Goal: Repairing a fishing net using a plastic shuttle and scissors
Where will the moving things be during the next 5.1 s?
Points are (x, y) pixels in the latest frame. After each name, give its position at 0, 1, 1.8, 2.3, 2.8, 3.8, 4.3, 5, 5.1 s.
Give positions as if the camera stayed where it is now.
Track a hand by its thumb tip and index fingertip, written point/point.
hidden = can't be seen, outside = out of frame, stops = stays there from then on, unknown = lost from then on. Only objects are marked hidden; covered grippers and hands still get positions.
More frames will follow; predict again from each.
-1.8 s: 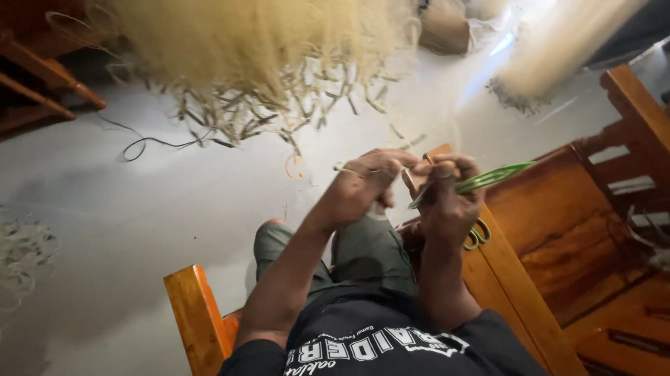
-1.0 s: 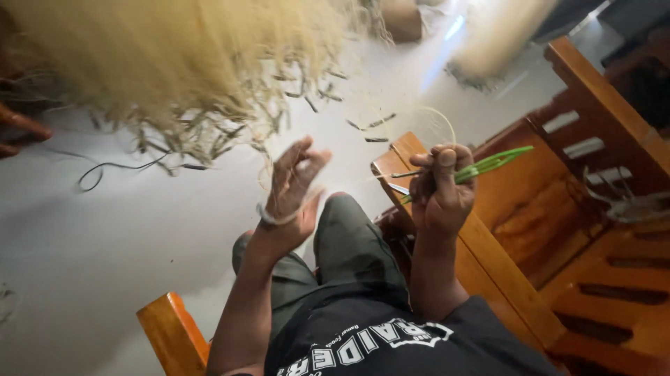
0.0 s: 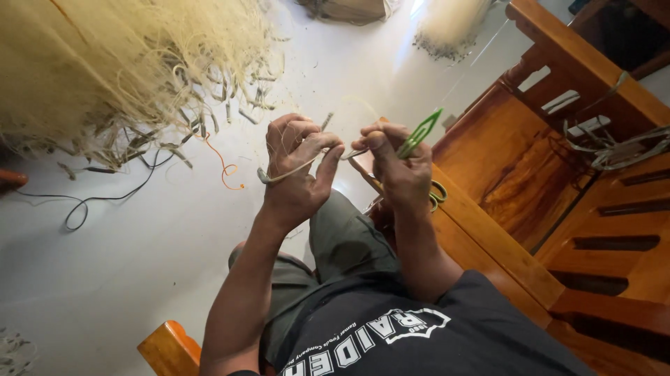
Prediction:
green plastic netting shuttle: (412, 142) (398, 151) (331, 194) (371, 169) (420, 171) (371, 192) (383, 191) (391, 200) (393, 199)
green-handled scissors: (421, 187) (421, 187) (421, 187) (414, 187) (410, 187) (353, 202) (367, 203) (378, 212) (379, 212)
fishing net with weighted edge line: (347, 156) (333, 180) (287, 246) (249, 260) (253, 282) (298, 256) (315, 257) (329, 260) (330, 260)
left hand: (343, 146)/(339, 145) (255, 212)/(259, 192) (268, 263)/(260, 258) (254, 265)/(243, 269) (263, 279)/(246, 297) (311, 247)/(293, 256) (325, 257)/(298, 257) (335, 260)/(313, 280) (342, 255)/(318, 278)
right hand: (370, 133)/(367, 130) (367, 146)/(362, 148) (301, 212)/(299, 211) (359, 185)/(355, 177) (424, 192)/(425, 178) (336, 230)/(332, 183) (333, 224)/(342, 182) (346, 235)/(349, 194) (348, 235)/(351, 194)

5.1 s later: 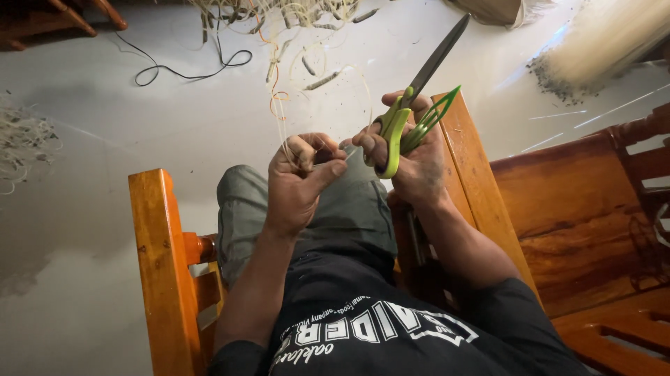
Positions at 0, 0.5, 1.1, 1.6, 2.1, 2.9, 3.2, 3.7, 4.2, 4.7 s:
green plastic netting shuttle: (426, 123) (411, 139) (418, 134) (412, 132) (411, 135) (412, 194) (406, 204) (401, 207) (382, 209) (394, 145)
green-handled scissors: (406, 102) (388, 119) (396, 116) (390, 110) (387, 117) (382, 190) (370, 196) (365, 196) (350, 195) (374, 124)
fishing net with weighted edge line: (330, 158) (316, 167) (324, 176) (327, 174) (326, 168) (239, 167) (256, 164) (257, 164) (275, 171) (311, 182)
left hand: (343, 163)/(308, 172) (309, 158)/(285, 175) (320, 173)/(297, 179) (333, 178)/(308, 177) (327, 170)/(310, 173) (251, 172)/(226, 178) (271, 164)/(243, 171) (257, 160)/(248, 170) (268, 167)/(259, 176) (322, 181)/(299, 186)
right hand: (360, 139)/(386, 98) (348, 156)/(373, 112) (354, 153)/(378, 110) (353, 155)/(374, 108) (350, 158)/(372, 112) (402, 211)/(377, 182) (392, 227)/(371, 190) (386, 228)/(365, 189) (371, 231)/(350, 195) (329, 186)/(339, 136)

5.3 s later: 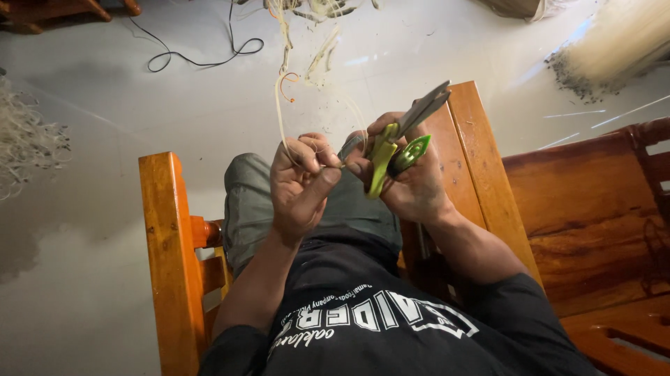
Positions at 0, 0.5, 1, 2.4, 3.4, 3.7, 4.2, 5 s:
green plastic netting shuttle: (409, 155) (405, 169) (414, 161) (423, 136) (408, 124) (409, 121) (411, 177) (402, 194)
green-handled scissors: (393, 136) (394, 145) (395, 138) (402, 119) (385, 114) (386, 113) (381, 161) (376, 166)
fishing net with weighted edge line: (333, 167) (334, 174) (335, 174) (343, 172) (331, 164) (317, 160) (307, 160) (314, 149)
left hand: (338, 168)/(311, 172) (340, 176)/(310, 180) (342, 175)/(317, 186) (338, 177)/(313, 176) (330, 168)/(309, 174) (325, 164)/(303, 169) (304, 161)/(278, 131) (302, 160)/(311, 145)
right hand: (346, 167)/(367, 130) (350, 172)/(372, 136) (349, 172)/(369, 132) (360, 172)/(372, 128) (350, 157)/(364, 118) (352, 151)/(366, 114) (393, 195)/(368, 141) (418, 204)/(375, 147)

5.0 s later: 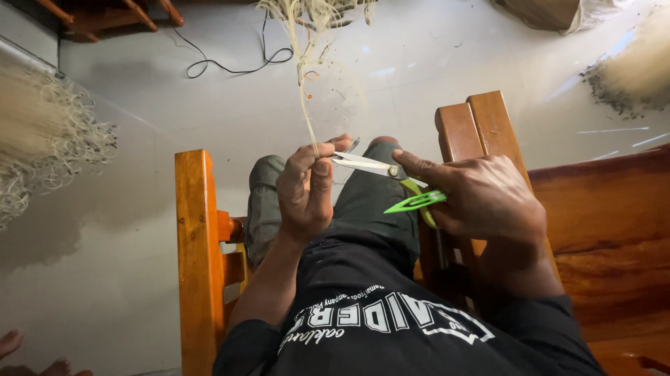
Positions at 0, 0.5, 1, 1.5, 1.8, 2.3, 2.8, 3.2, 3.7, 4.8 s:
green plastic netting shuttle: (421, 201) (423, 199) (416, 159) (413, 163) (412, 166) (414, 166) (436, 170) (452, 132) (488, 133) (491, 114)
green-handled scissors: (396, 172) (401, 167) (398, 144) (393, 149) (391, 150) (393, 150) (408, 156) (428, 130) (472, 133) (484, 149)
fishing net with weighted edge line: (337, 153) (337, 151) (327, 160) (331, 162) (334, 164) (339, 166) (284, 142) (264, 137) (277, 139) (204, 158)
left hand: (325, 163)/(334, 149) (312, 155)/(327, 145) (302, 154)/(315, 151) (311, 156)/(321, 152) (316, 159)/(326, 152) (319, 160)/(329, 154) (248, 143)/(261, 139) (239, 141)/(228, 112) (287, 144)/(249, 102) (187, 165)/(163, 134)
right hand: (437, 211)/(396, 153) (436, 197)/(400, 149) (428, 155)/(396, 119) (427, 155)/(395, 123) (429, 158)/(393, 122) (423, 154)/(396, 121) (438, 165)/(410, 125) (453, 148)/(434, 114) (493, 156)/(488, 139) (472, 138)/(495, 108)

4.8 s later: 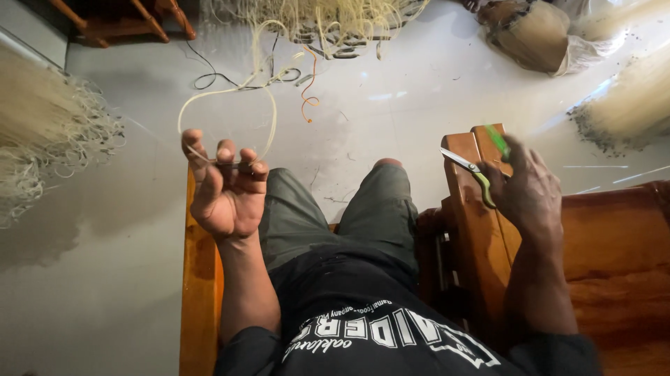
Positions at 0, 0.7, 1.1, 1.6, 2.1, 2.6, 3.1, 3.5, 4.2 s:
green plastic netting shuttle: (499, 143) (454, 127) (432, 159) (494, 173) (616, 158) (507, 154) (469, 167) (554, 155) (634, 186)
fishing net with weighted edge line: (232, 165) (154, 196) (284, 171) (407, 175) (345, 163) (413, 152) (433, 162) (373, 144) (355, 154)
left hand: (216, 171)/(196, 140) (113, 220)/(89, 157) (303, 188)/(273, 166) (452, 190)/(433, 171) (359, 172)/(333, 164) (440, 175)/(409, 147) (478, 182)/(439, 155) (407, 153)/(376, 141) (369, 159)/(351, 152)
right hand: (482, 164)/(502, 138) (454, 142)/(453, 129) (430, 171)/(428, 158) (499, 175)/(486, 158) (618, 164)/(608, 136) (530, 154)/(502, 133) (490, 162)/(469, 146) (570, 159)/(542, 137) (658, 215)/outside

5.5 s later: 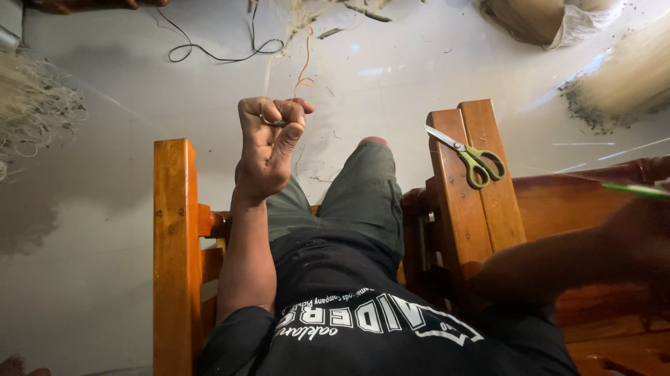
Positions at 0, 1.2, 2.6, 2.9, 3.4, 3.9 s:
green plastic netting shuttle: hidden (416, 147) (386, 155) (402, 140) (418, 135) (416, 141)
fishing net with weighted edge line: (281, 122) (326, 141) (336, 160) (322, 152) (248, 133) (280, 135)
left hand: (297, 125)/(280, 119) (326, 143)/(319, 138) (355, 161)/(317, 154) (351, 151)/(309, 141) (276, 121)/(236, 132) (285, 138)/(260, 117)

